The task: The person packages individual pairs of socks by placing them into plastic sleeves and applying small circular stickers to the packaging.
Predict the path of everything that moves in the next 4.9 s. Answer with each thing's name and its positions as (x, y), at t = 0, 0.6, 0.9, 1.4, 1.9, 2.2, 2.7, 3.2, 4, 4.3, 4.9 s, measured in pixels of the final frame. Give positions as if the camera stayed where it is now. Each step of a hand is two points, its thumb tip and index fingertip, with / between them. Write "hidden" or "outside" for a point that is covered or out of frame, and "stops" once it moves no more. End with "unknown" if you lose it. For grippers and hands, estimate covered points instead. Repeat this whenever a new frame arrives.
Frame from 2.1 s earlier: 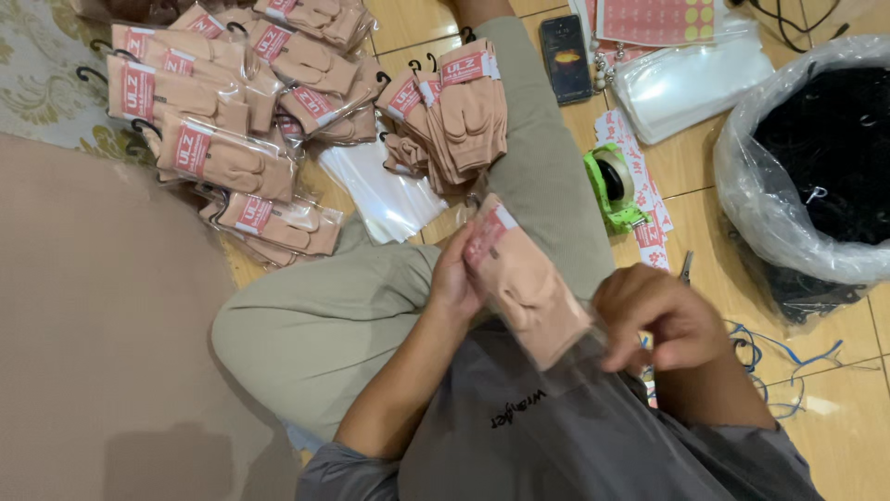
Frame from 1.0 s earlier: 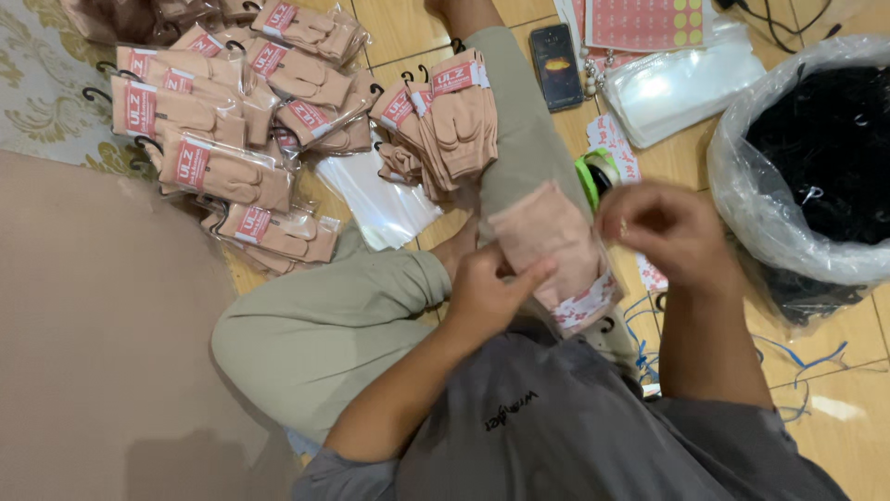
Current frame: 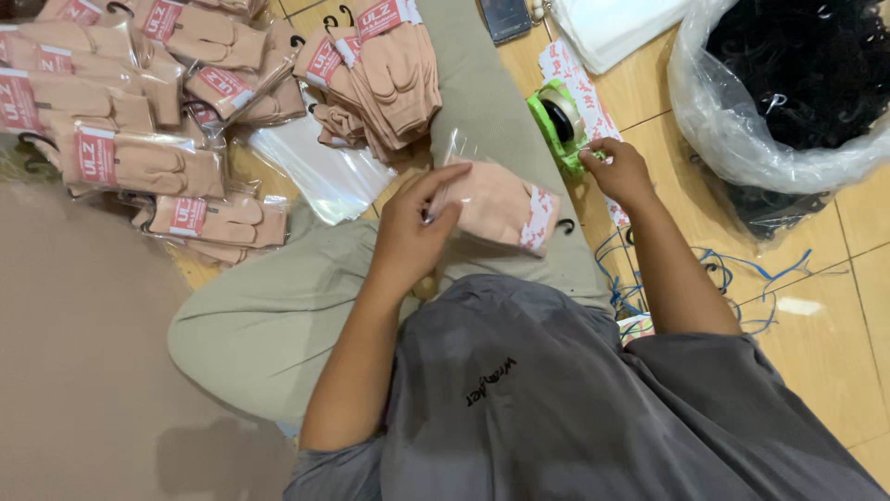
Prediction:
peach sock pair in clear sleeve: (498, 207) (465, 218) (46, 162) (100, 158) stops
peach sock pair with hook: (399, 58) (399, 58) (390, 56) (392, 44) (426, 249) (420, 271) (425, 255) (424, 228) (436, 251) (438, 225) (407, 228)
clear plastic sleeve: hidden hidden hidden (317, 175) (323, 164) (329, 170) (352, 177) (371, 175) (377, 196) (383, 186) (410, 226)
left hand: (457, 204)/(468, 165) (461, 228)/(448, 175) (208, 182)/(186, 166) (280, 183)/(269, 178) (298, 182)/(318, 183) (283, 194)/(306, 193) (270, 203)/(301, 212) (351, 198)/(349, 200) (386, 216)/(387, 208) (404, 202)/(409, 201) (357, 197)/(402, 186)
right hand: (582, 153)/(588, 148) (462, 208)/(456, 126) (399, 49)/(401, 24) (388, 12)/outside (426, 246)/(425, 218) (421, 265)/(424, 253) (423, 250)/(429, 235) (425, 207)/(429, 158) (445, 207)/(437, 160) (433, 188)/(413, 165) (465, 279)/(423, 224)

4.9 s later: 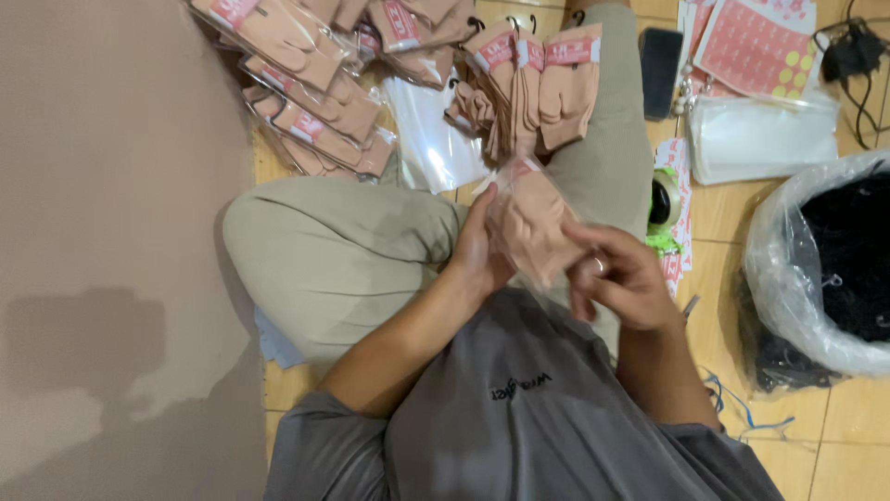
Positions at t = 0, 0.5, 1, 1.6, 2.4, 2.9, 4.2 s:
peach sock pair with hook: (535, 225) (597, 289) (682, 239) (695, 260) (665, 229) outside outside
peach sock pair with hook: (569, 86) (569, 86) (569, 86) (569, 86) (569, 86) (570, 75) (615, 242)
clear plastic sleeve: (535, 225) (597, 289) (682, 239) (695, 253) (665, 229) outside outside
left hand: (501, 177)/(535, 189) (583, 225)/(577, 219) (644, 249)/(641, 222) (634, 232)/(643, 175) (608, 260)/(630, 217) (437, 107)/(418, 72) (535, 186)/(501, 192)
right hand: (581, 292)/(573, 228) (568, 236)/(585, 240) (792, 305)/(725, 286) (676, 212)/(676, 240) (661, 250)/(682, 205) (579, 55)/(595, 68) (631, 193)/(646, 175)

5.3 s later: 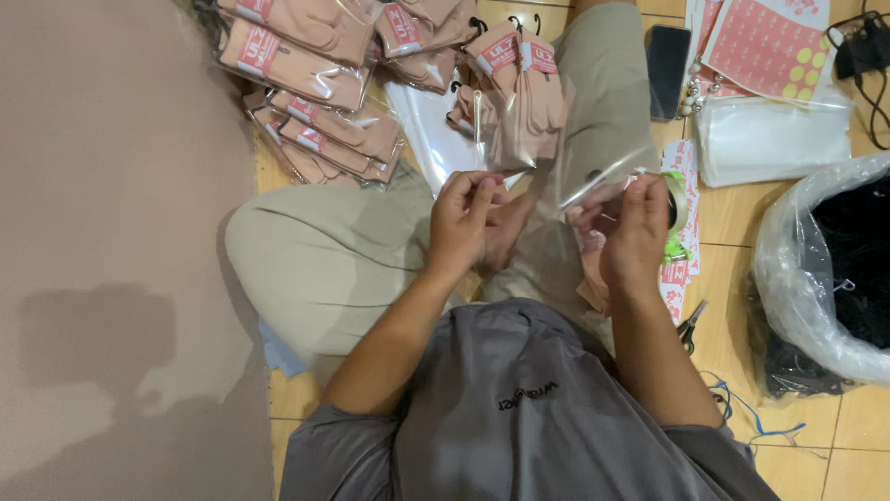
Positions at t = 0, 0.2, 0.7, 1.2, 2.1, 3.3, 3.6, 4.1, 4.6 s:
peach sock pair with hook: (595, 262) (595, 262) (595, 262) (616, 249) (568, 271) (576, 261) (594, 240) (571, 279) (579, 308)
clear plastic sleeve: (503, 139) (505, 155) (415, 139) (501, 144) (525, 186) (522, 180) (549, 197) (569, 274) (569, 303)
clear plastic sleeve: (601, 181) (562, 247) (653, 222) hidden hidden hidden hidden hidden hidden
left hand: (488, 180)/(498, 175) (473, 178)/(480, 176) (414, 135)/(373, 118) (505, 149)/(500, 170) (526, 194)/(519, 181) (549, 211)/(546, 205) (528, 206)/(555, 199) (537, 209)/(533, 203) (569, 237)/(559, 225)
right hand: (642, 182)/(626, 190) (587, 198)/(572, 205) (715, 164)/(699, 175) (600, 221)/(639, 222) (557, 235)/(566, 214) (562, 234)/(584, 197) (608, 134)/(552, 184) (660, 283)/(638, 279) (571, 251)/(572, 260)

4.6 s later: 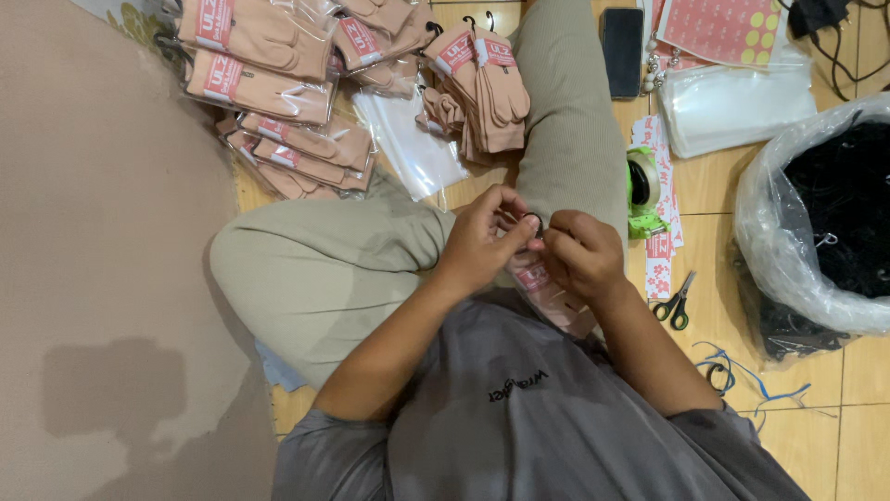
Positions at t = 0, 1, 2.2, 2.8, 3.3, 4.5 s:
peach sock pair with hook: (547, 285) (594, 247) (599, 245) (207, 33) stops
peach sock pair with hook: (502, 84) (502, 84) (502, 84) (500, 80) (527, 145) (537, 214)
clear plastic sleeve: (547, 285) (588, 234) (599, 242) (207, 33) stops
clear plastic sleeve: hidden hidden hidden (406, 153) (387, 132) (481, 138)
left hand: (533, 219)/(524, 209) (569, 179)/(583, 164) (583, 255)/(600, 210) (409, 180)/(362, 143) (379, 130)/(391, 146) (528, 206)/(521, 191)
right hand: (539, 233)/(542, 242) (631, 172)/(620, 173) (613, 231)/(617, 193) (501, 54)/(515, 54) (534, 136)/(546, 115) (530, 193)/(547, 141)

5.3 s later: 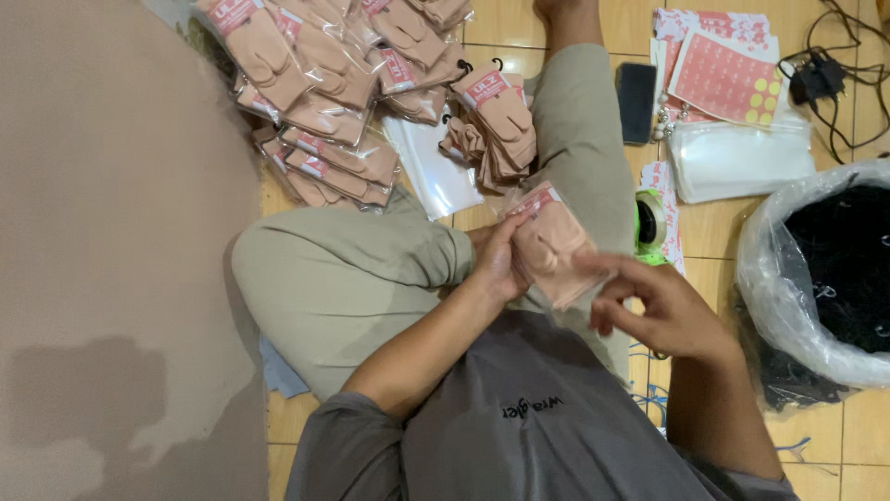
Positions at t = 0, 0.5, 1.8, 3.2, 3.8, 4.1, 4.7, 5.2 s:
peach sock pair with hook: (553, 246) (583, 306) (579, 320) (637, 274) (609, 235) (624, 233) (268, 31) (268, 31)
peach sock pair with hook: (498, 114) (498, 114) (498, 114) (498, 114) (498, 114) (498, 114) (491, 101) (520, 170)
clear plastic sleeve: (553, 246) (581, 308) (578, 320) (631, 267) (605, 230) (624, 230) (268, 31) (268, 31)
left hand: (530, 211)/(546, 224) (562, 233)/(544, 207) (547, 241)/(544, 245) (588, 247)/(631, 234) (583, 222)/(584, 183) (603, 234)/(606, 182) (429, 169)/(400, 159) (417, 150)/(416, 160)
right hand: (596, 308)/(576, 267) (568, 232)/(589, 243) (560, 248)/(574, 258) (662, 223)/(667, 245) (666, 277)/(665, 275) (640, 245)/(665, 198) (489, 85)/(518, 57) (534, 149)/(543, 117)

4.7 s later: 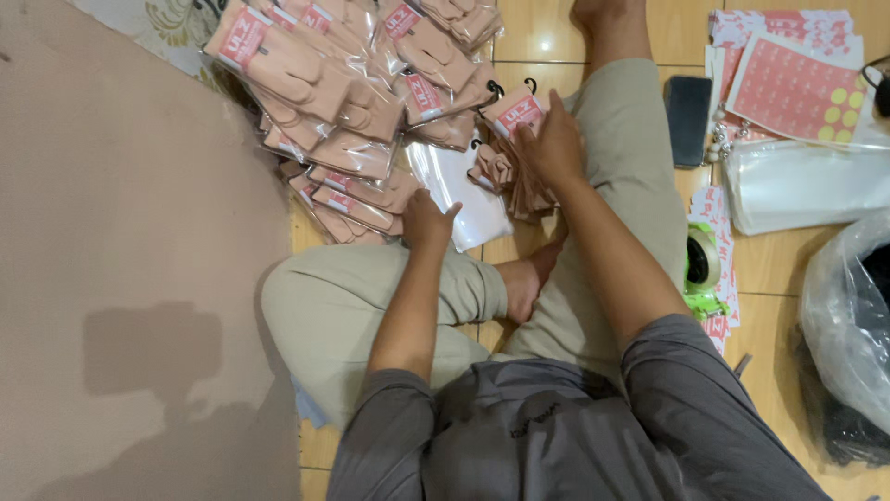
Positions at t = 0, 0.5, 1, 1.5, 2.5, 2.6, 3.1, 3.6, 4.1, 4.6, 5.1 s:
peach sock pair with hook: (523, 132) (551, 215) (561, 341) (572, 319) (581, 338) (612, 352) (611, 371) (656, 343) stops
clear plastic sleeve: (456, 195) (456, 201) (496, 241) (537, 270) (581, 341) (612, 361) (612, 372) (659, 346) (666, 337) (659, 344) (661, 344)
left hand: (457, 205)/(428, 195) (445, 193)/(444, 203) (468, 234)/(477, 252) (551, 282)/(544, 280) (546, 273)/(562, 279) (581, 283)/(580, 279) (601, 291)/(603, 289) (669, 382)/(672, 326) (627, 313)/(658, 329) (608, 329)/(643, 336) (619, 334)/(652, 334)
right hand: (521, 124)/(553, 93) (571, 204)/(580, 167) (569, 349)/(581, 346) (581, 302)/(611, 267) (638, 447)/(603, 397) (703, 391)/(678, 364) (594, 312)/(608, 310) (825, 423)/(777, 410) (736, 266)/(739, 290) (712, 304)/(713, 297) (695, 333)/(718, 296)

